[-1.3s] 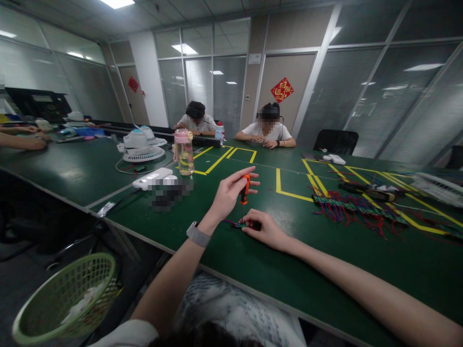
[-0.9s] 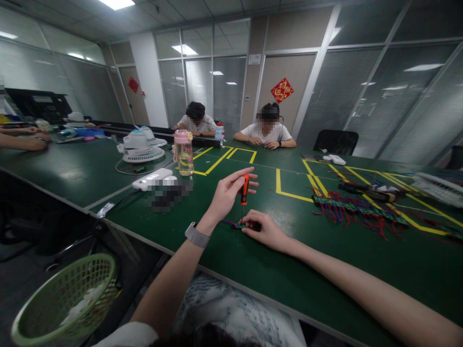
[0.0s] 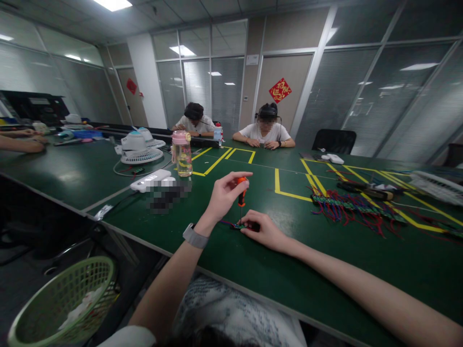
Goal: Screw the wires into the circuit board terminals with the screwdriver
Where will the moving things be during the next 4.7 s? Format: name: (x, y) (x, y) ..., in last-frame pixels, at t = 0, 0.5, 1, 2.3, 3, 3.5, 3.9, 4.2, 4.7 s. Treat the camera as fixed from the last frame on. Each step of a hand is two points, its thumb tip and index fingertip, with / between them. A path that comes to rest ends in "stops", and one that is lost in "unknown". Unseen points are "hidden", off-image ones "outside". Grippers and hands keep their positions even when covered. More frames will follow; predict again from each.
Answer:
orange and black screwdriver: (242, 198) (243, 199) (243, 199) (244, 204) (245, 204) (246, 199) (248, 195) stops
left hand: (249, 183)/(253, 174) (252, 188)/(255, 177) (249, 186)/(256, 176) (255, 191)/(247, 185) (250, 185)/(254, 174) (254, 189)/(259, 175) (255, 194)/(265, 181) (259, 200)/(263, 185) (256, 199)/(264, 185)

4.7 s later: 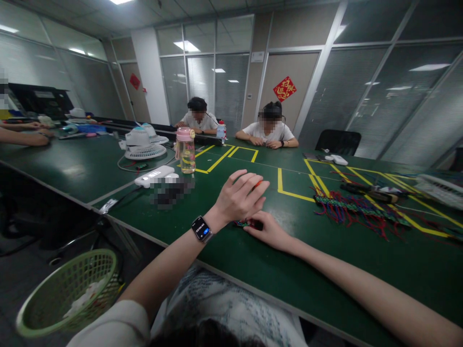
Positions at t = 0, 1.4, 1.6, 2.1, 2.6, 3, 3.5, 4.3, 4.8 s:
orange and black screwdriver: (255, 190) (259, 194) (258, 192) (261, 193) (255, 193) (251, 194) (251, 195) (247, 194) (246, 194)
left hand: (262, 197)/(270, 183) (265, 207)/(275, 191) (261, 200)/(274, 189) (260, 201)/(275, 191) (258, 195)/(271, 187) (258, 184)/(263, 175) (255, 181)/(263, 175) (250, 179)/(259, 169) (253, 181)/(256, 169)

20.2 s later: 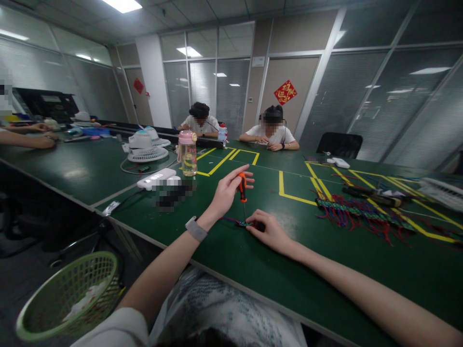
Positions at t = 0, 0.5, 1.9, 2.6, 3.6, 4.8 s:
left hand: (243, 177)/(250, 168) (243, 177)/(248, 169) (251, 184)/(257, 173) (253, 185)/(256, 174) (253, 184)/(256, 173) (250, 182)/(257, 173)

